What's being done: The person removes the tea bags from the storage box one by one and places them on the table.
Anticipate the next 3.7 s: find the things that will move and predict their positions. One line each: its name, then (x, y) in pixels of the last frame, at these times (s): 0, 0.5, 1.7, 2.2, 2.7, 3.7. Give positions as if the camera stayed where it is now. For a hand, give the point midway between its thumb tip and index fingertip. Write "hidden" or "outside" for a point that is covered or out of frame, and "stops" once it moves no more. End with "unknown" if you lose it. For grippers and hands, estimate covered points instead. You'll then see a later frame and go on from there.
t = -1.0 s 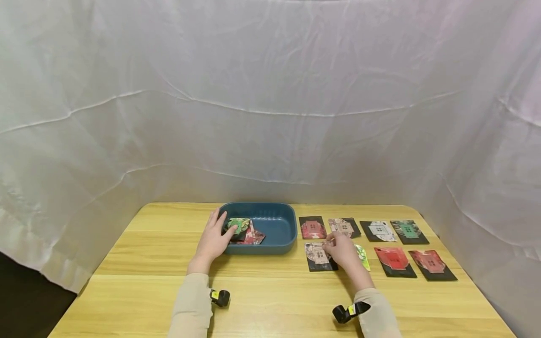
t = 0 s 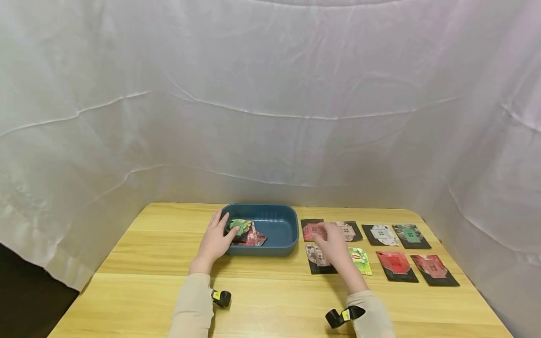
green and black tea bag: (240, 229) (240, 229) (239, 229) (239, 228) (249, 223) (277, 219)
right hand: (315, 231) (283, 228) (249, 223) (248, 224) (255, 218) (287, 213)

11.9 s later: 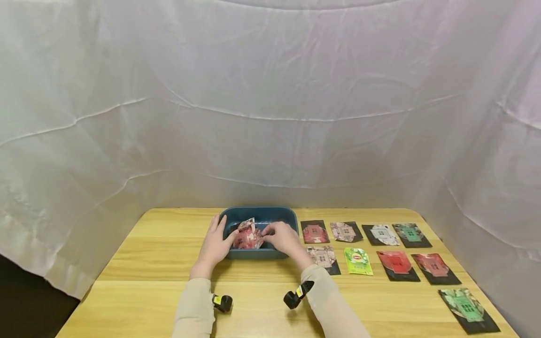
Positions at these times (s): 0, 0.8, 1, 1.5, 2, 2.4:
dark red and black tea bag: (259, 239) (263, 235) (266, 235) (277, 231) (299, 227) hidden
right hand: (263, 237) (273, 227) (276, 225) (292, 223) (318, 222) unknown

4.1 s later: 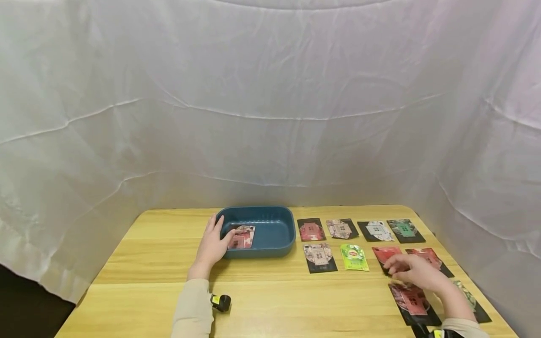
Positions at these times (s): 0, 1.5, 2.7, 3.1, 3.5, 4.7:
right hand: (389, 272) (305, 231) (251, 226) (244, 230) (241, 236) (257, 224)

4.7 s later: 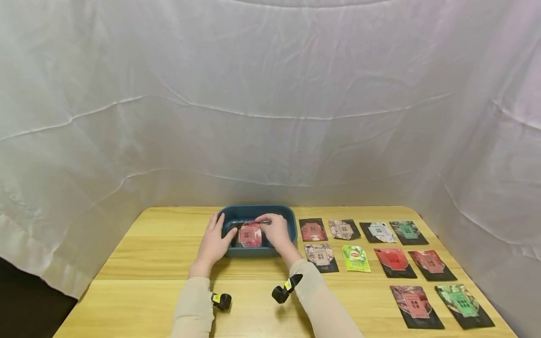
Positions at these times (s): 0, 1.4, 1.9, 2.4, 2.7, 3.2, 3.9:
pinkish red and black tea bag: (249, 236) (301, 236) (333, 266) (364, 295) (372, 299) stops
right hand: (259, 223) (309, 219) (331, 244) (347, 274) (354, 277) (354, 278) unknown

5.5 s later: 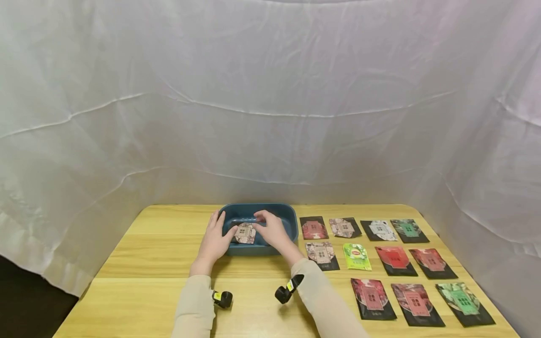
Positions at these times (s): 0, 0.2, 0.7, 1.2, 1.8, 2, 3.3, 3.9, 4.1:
beige and black tea bag: (244, 233) (244, 233) (244, 232) (244, 232) (246, 228) (247, 226) (280, 220) (305, 234) (310, 246)
right hand: (255, 220) (252, 222) (250, 223) (249, 227) (255, 225) (257, 223) (290, 211) (313, 223) (315, 231)

